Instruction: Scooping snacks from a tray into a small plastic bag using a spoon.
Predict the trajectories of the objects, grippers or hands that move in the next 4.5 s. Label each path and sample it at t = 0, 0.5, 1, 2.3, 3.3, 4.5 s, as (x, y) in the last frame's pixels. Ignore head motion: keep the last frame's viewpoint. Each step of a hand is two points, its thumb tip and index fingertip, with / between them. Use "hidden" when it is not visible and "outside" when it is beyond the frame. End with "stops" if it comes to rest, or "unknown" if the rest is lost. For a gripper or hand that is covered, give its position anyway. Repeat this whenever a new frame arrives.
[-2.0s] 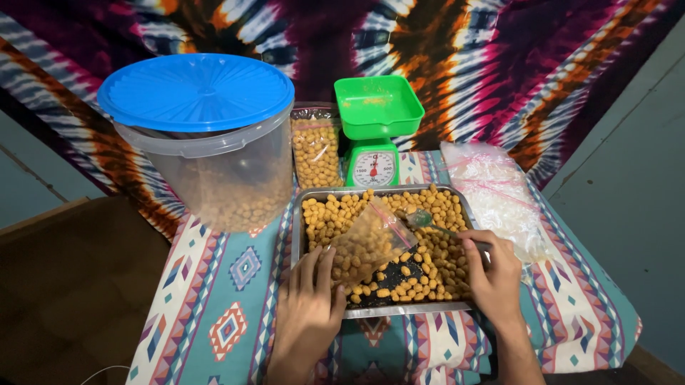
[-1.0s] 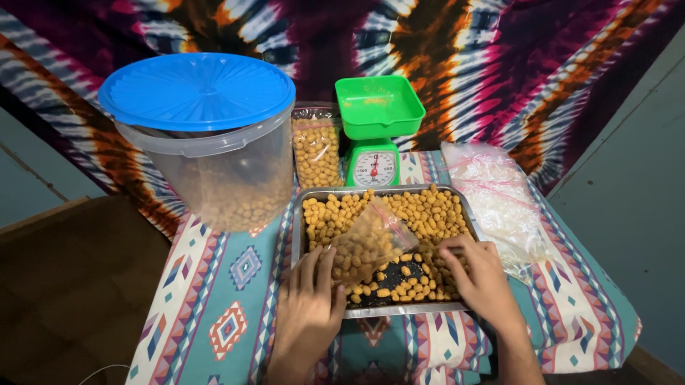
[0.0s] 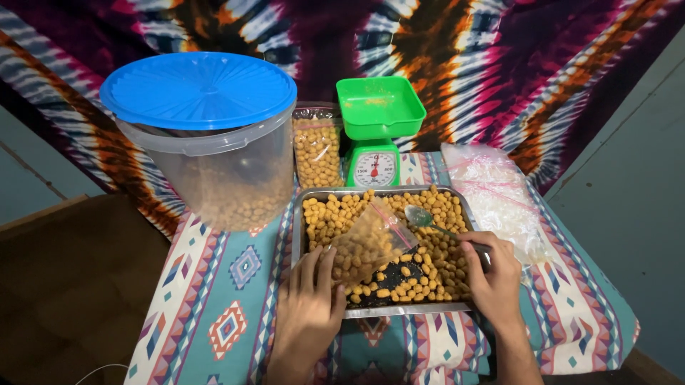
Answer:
metal spoon: (444, 231) (436, 246) (431, 240) (431, 241) (440, 242) (445, 238)
right hand: (465, 245)/(460, 240) (454, 251)/(449, 250) (445, 252)/(440, 243) (445, 251)/(441, 245) (454, 250)/(448, 247) (461, 247)/(457, 244)

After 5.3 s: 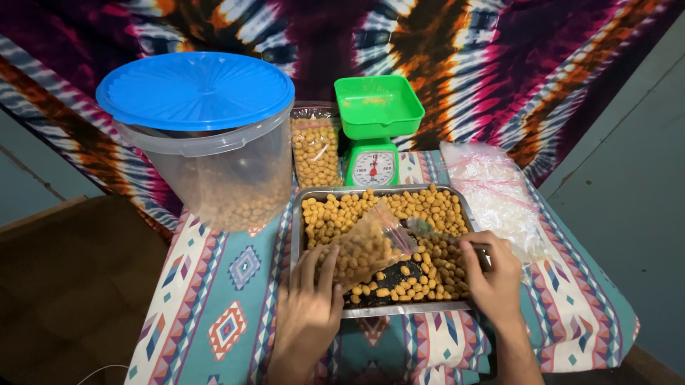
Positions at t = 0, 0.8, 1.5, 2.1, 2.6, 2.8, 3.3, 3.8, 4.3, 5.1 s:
metal spoon: (445, 236) (431, 240) (419, 248) (440, 237) (450, 232) (454, 247) (471, 242) (449, 235) (437, 270) (431, 247)
right hand: (461, 247)/(457, 245) (445, 249)/(443, 244) (433, 263)/(428, 249) (454, 247)/(451, 240) (479, 245)/(473, 241) (487, 243)/(480, 249) (480, 242)/(481, 245) (456, 249)/(451, 254) (459, 258)/(452, 264) (439, 256)/(436, 254)

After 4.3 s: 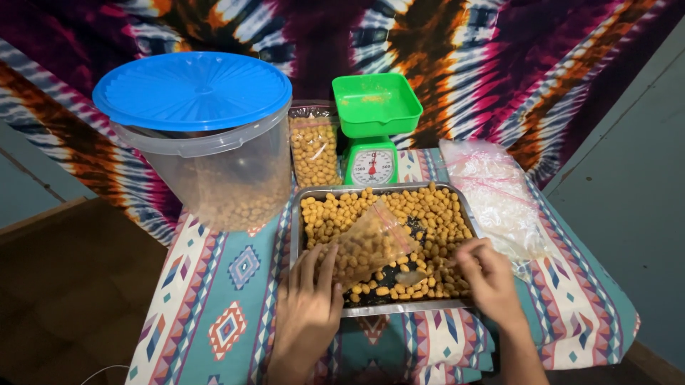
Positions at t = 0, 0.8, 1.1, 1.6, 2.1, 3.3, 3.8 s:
metal spoon: (437, 268) (431, 246) (429, 246) (427, 241) (442, 236) (438, 237) (445, 233)
right hand: (459, 257)/(452, 262) (439, 255)/(436, 252) (437, 255)/(434, 250) (439, 255)/(433, 245) (466, 251)/(458, 247) (450, 247)/(443, 243) (463, 245)/(456, 243)

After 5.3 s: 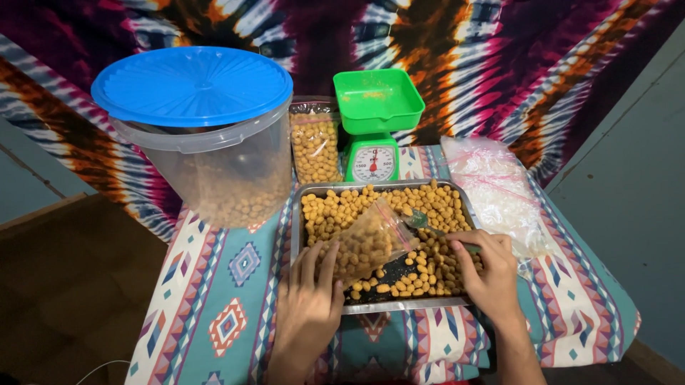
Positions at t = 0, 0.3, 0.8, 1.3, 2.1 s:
right hand: (454, 244)/(447, 241) (457, 244)/(451, 240) (455, 245)/(449, 243) (440, 249)/(437, 244) (467, 247)/(459, 246)

